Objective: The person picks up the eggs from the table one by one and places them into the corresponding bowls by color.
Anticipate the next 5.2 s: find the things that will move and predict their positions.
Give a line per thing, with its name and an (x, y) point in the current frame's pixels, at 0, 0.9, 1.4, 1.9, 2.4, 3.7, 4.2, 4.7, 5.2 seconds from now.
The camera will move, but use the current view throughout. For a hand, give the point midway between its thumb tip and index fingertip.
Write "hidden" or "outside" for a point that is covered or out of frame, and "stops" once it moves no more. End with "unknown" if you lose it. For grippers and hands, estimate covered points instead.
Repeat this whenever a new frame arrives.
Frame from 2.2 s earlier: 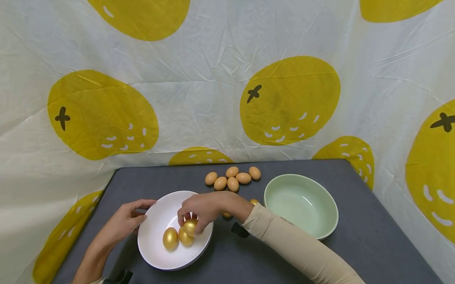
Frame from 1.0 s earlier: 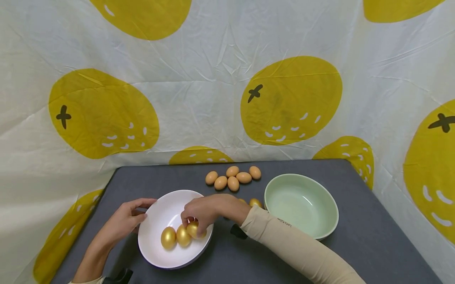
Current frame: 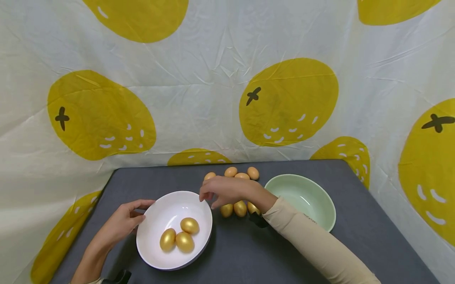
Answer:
golden egg: (227, 209) (227, 209) (227, 209) (227, 209) (226, 210) (224, 207) (221, 204) (213, 204) (202, 215)
right hand: (212, 208) (226, 206) (230, 210) (233, 212) (231, 212) (230, 213) (225, 209) (217, 210) (206, 220)

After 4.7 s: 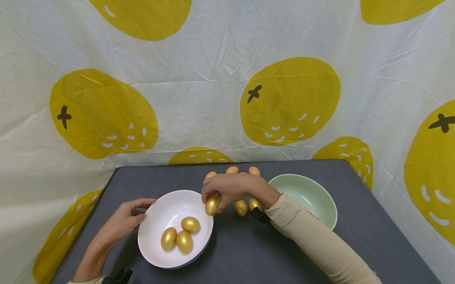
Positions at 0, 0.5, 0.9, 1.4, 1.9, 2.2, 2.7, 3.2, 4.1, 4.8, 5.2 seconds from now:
golden egg: (213, 204) (201, 215) (197, 221) (196, 228) (198, 232) (199, 235) (193, 231) stops
right hand: (217, 210) (205, 220) (201, 227) (201, 233) (204, 236) (204, 235) (207, 217) (220, 210) (241, 207) (243, 207) (244, 211)

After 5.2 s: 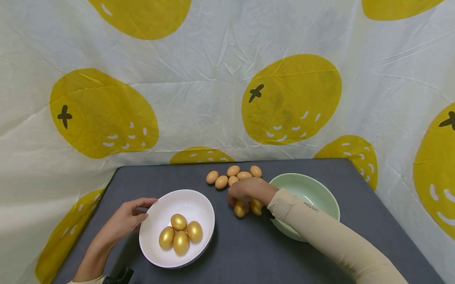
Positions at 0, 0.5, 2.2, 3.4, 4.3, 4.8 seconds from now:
golden egg: (240, 208) (239, 206) (219, 205) (201, 213) (202, 222) (195, 230)
right hand: (246, 211) (246, 209) (224, 211) (207, 218) (206, 224) (217, 209)

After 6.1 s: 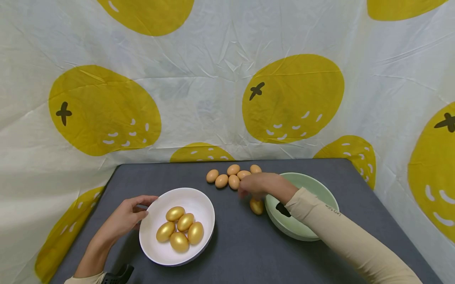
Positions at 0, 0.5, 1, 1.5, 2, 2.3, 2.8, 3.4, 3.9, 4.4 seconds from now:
golden egg: (257, 205) (250, 206) (247, 207) (244, 206) (238, 204) (235, 201) (227, 199) (216, 200) (208, 208) (200, 219)
right hand: (254, 199) (253, 205) (252, 211) (249, 210) (245, 209) (241, 208) (231, 205) (220, 208) (212, 216) (204, 226)

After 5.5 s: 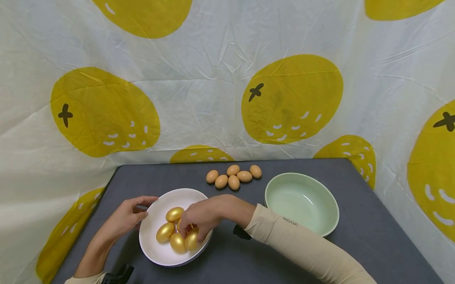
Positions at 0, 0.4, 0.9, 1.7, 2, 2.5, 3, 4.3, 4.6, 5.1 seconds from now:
right hand: (195, 244) (194, 242) (202, 229) (232, 203) (247, 191) (271, 178) (294, 175) (304, 176) (305, 176) (309, 177)

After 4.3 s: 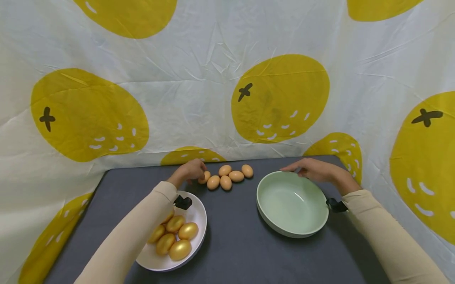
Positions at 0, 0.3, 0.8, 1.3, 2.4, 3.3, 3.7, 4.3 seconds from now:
brown egg: (204, 177) (204, 178) (199, 177) (201, 171) (233, 173) (266, 190) (273, 198) (280, 216)
left hand: (209, 175) (207, 177) (201, 179) (207, 170) (240, 174) (272, 191) (279, 199) (286, 217)

